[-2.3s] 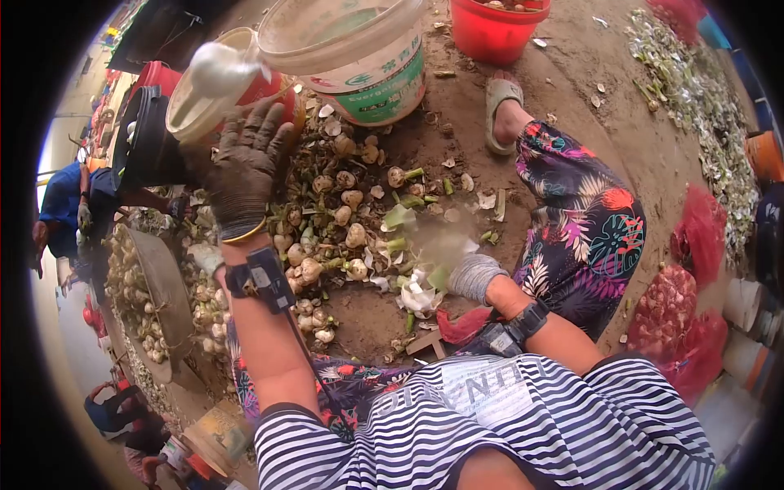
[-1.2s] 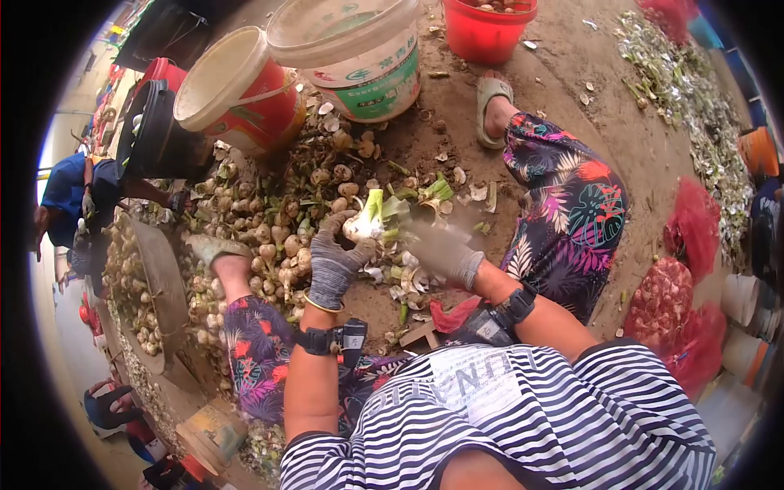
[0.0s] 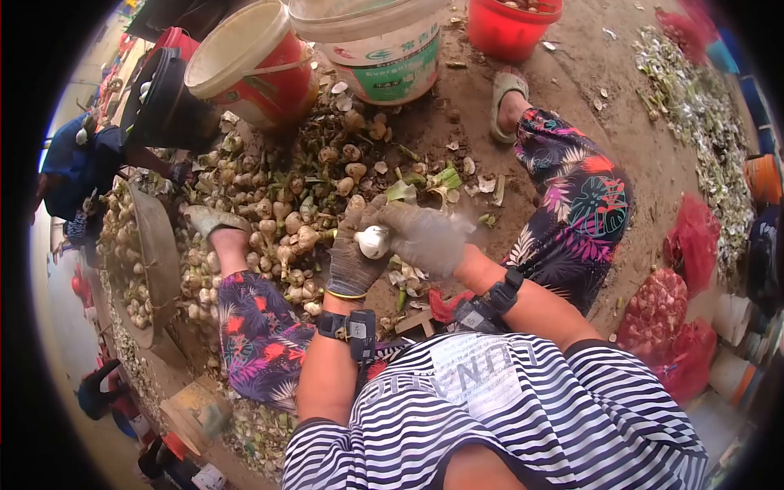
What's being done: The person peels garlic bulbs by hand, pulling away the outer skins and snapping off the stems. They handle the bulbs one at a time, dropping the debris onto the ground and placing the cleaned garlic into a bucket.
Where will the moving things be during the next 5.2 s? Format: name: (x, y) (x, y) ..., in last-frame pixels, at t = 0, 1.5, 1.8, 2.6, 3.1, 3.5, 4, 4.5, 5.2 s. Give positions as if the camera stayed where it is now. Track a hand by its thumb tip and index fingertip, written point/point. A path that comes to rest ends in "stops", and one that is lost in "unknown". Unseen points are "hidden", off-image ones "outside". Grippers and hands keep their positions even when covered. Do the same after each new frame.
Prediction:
garlic bulb: (372, 241) (357, 242) (375, 246) (212, 92) hidden hidden hidden hidden hidden
garlic bulb: hidden hidden hidden hidden hidden (353, 170) (342, 175) (396, 198) (311, 207)
left hand: (354, 213)/(379, 199) (349, 229)/(366, 219) (353, 233)/(371, 211) (196, 109)/(235, 82) (360, 126)/(346, 116) (370, 189)/(350, 150) (380, 202)/(353, 162) (364, 180)/(406, 199) (274, 189)/(309, 169)
right hand: (391, 243)/(376, 217) (428, 243)/(420, 234) (395, 245)/(390, 231) (407, 237)/(411, 235) (413, 210)/(417, 207) (395, 183)/(393, 182) (419, 231)/(408, 223) (410, 199)/(402, 190) (448, 226)/(447, 213)

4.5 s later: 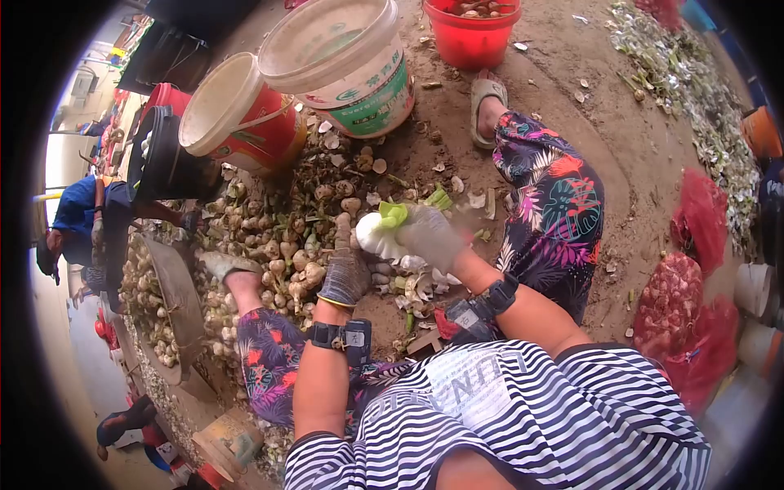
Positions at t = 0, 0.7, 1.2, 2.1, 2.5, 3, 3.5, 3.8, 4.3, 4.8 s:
garlic bulb: (376, 234) (303, 251) (322, 49) hidden hidden hidden hidden hidden hidden hidden
small red-handled knife: hidden hidden hidden hidden (403, 295) hidden hidden hidden (405, 319) (397, 268)
left hand: (343, 222)/(385, 234) (269, 239)/(296, 217) (359, 164)/(349, 146) (372, 271)/(356, 245) (381, 272)/(360, 240) (351, 253)/(363, 250) (322, 266)/(347, 250) (354, 264)/(341, 247) (339, 261)/(345, 244) (345, 265)/(338, 247)
right hand: (391, 232)/(384, 224) (433, 251)/(433, 238) (412, 235)/(412, 229) (379, 259)/(376, 253) (383, 273)/(381, 262) (403, 263)/(395, 256) (392, 257)/(398, 222) (361, 276)/(373, 249) (384, 254)/(389, 261) (399, 223)/(397, 220)

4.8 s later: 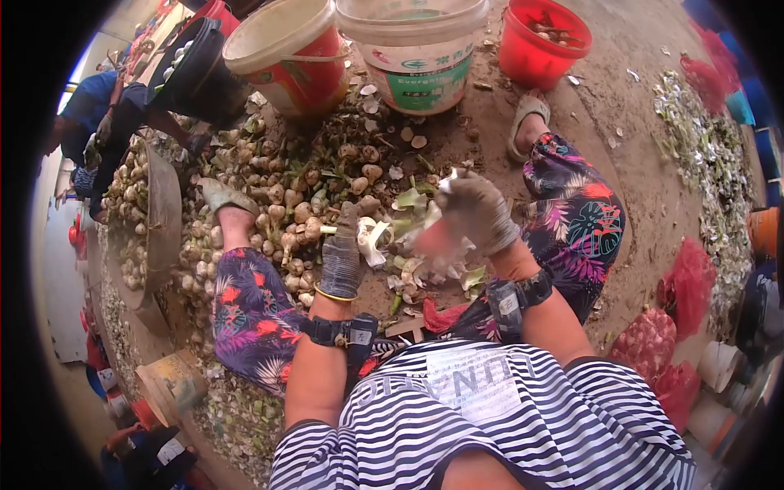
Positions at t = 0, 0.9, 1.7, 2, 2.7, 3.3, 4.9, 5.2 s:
garlic bulb: (366, 233) (395, 239) (247, 41) hidden hidden hidden hidden hidden
garlic bulb: hidden hidden hidden hidden (385, 213) (399, 222) (336, 213) (380, 213)
small red-handled knife: (431, 238) hidden hidden hidden (447, 272) (438, 270) hidden hidden
left hand: (367, 224)/(361, 204) (401, 228)/(390, 208) (308, 81)/(312, 81) (375, 158)/(372, 147) (393, 223)/(389, 195) (400, 222)/(396, 206) (318, 195)/(345, 184) (360, 200)/(384, 194)
right hand: (449, 193)/(445, 191) (428, 209)/(431, 193) (421, 237)/(423, 222) (419, 220)/(424, 212) (411, 231)/(403, 220) (424, 219)/(425, 219) (432, 239)/(426, 224) (387, 231)/(391, 214)

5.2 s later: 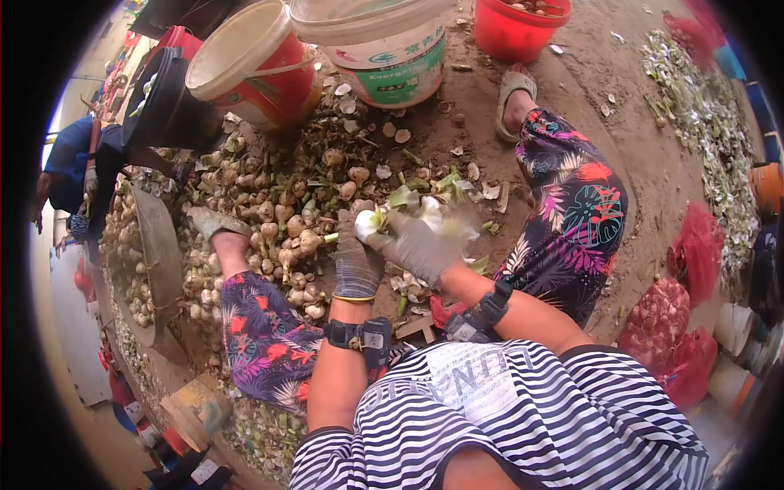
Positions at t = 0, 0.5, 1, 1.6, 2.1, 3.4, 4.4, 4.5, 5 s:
garlic bulb: (366, 225) (363, 226) (371, 224) (366, 230) (371, 229) (366, 231) (215, 54) hidden hidden
garlic bulb: (359, 175) (359, 175) (359, 175) (359, 175) (359, 175) (359, 175) hidden hidden (358, 214)
left hand: (344, 215)/(369, 203) (343, 216)/(348, 215) (360, 213)/(360, 214) (350, 222)/(354, 222) (364, 227)/(360, 227) (351, 226)/(351, 219) (344, 139)/(330, 131) (368, 174)/(351, 161) (365, 221)/(356, 191)
right hand: (376, 244)/(378, 225) (389, 251)/(405, 242) (401, 253)/(406, 244) (393, 243)/(394, 233) (395, 237)/(399, 227) (401, 229)/(404, 217) (399, 247)/(402, 243) (398, 242)/(396, 235) (383, 207)/(388, 211)

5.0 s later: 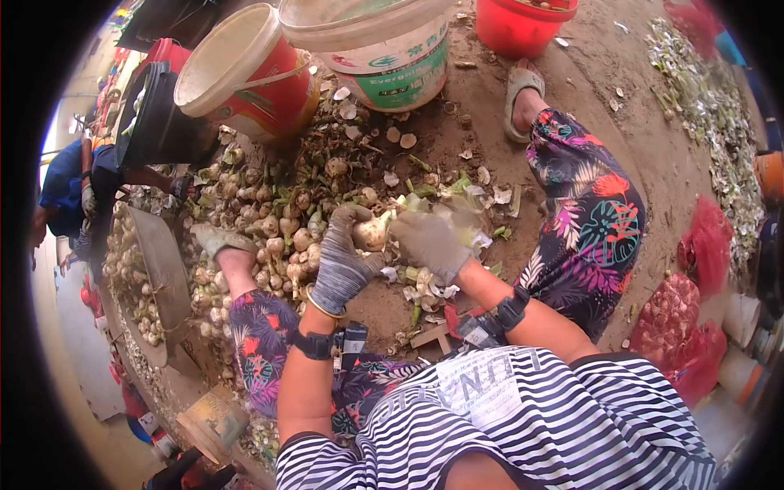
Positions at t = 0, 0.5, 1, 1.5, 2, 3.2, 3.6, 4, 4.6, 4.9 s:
garlic bulb: (369, 235) (383, 267) (398, 269) (391, 262) (342, 260) (168, 79) hidden hidden hidden hidden
garlic bulb: (336, 165) (336, 165) (336, 165) (336, 165) (336, 165) (336, 165) (350, 191) (371, 229) (401, 255) (371, 248)
small red-handled knife: hidden (464, 306) (439, 302) hidden hidden hidden hidden (433, 277) (436, 308) (439, 306)
left hand: (378, 245)/(367, 214) (396, 277)/(371, 253) (404, 277)/(385, 258) (363, 261)/(389, 244) (302, 250)/(322, 230) (257, 118)/(260, 117) (343, 160)/(328, 163) (376, 241)/(366, 208) (420, 278)/(401, 257) (355, 249)/(394, 249)
right hand: (396, 227)/(401, 230) (418, 264)/(410, 258) (412, 261)/(413, 264) (402, 276)/(392, 265) (442, 266)/(435, 245) (416, 258)/(423, 256) (418, 240)/(420, 231) (396, 232)/(398, 226) (415, 258)/(414, 247) (418, 259)/(413, 246)

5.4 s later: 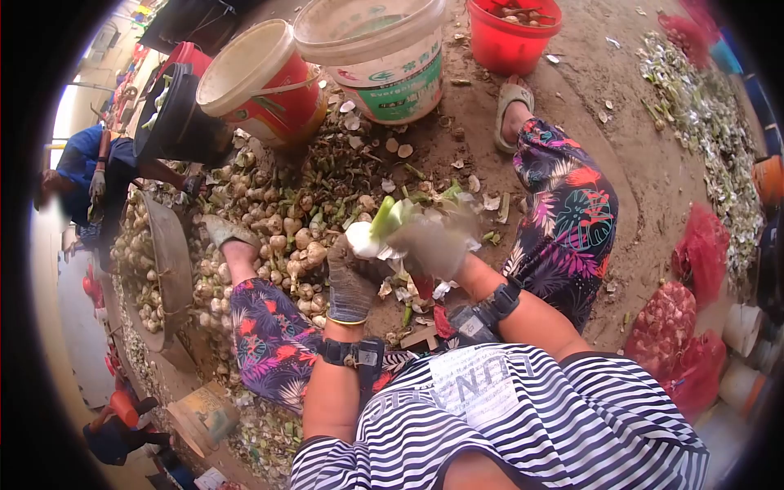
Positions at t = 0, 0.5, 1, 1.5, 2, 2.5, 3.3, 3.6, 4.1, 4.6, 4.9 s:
garlic bulb: (363, 239) (375, 244) (369, 248) (338, 241) (284, 123) hidden hidden hidden hidden hidden hidden
garlic bulb: hidden hidden hidden (363, 224) (363, 224) (361, 231) (358, 245) (384, 247) (381, 250) (345, 256) (357, 263)
small red-handled knife: (423, 284) (424, 297) hidden hidden hidden hidden (442, 298) (413, 278) (455, 261) (489, 247) hidden
left hand: (350, 238)/(367, 226) (386, 242)/(369, 217) (353, 229)/(360, 210) (309, 231)/(333, 217) (249, 137)/(300, 125) (366, 207)/(362, 199) (369, 253)/(345, 229) (396, 256)/(376, 234) (383, 246)/(375, 231) (326, 236)/(343, 222) (335, 240)/(348, 222)
right hand: (397, 252)/(385, 243) (407, 244)/(403, 248) (400, 246)/(395, 232) (437, 242)/(442, 238) (416, 255)/(423, 249) (407, 240)/(415, 236) (397, 262)/(392, 256) (398, 227)/(401, 237) (398, 265)/(397, 257) (418, 251)/(420, 235) (410, 266)/(406, 251)

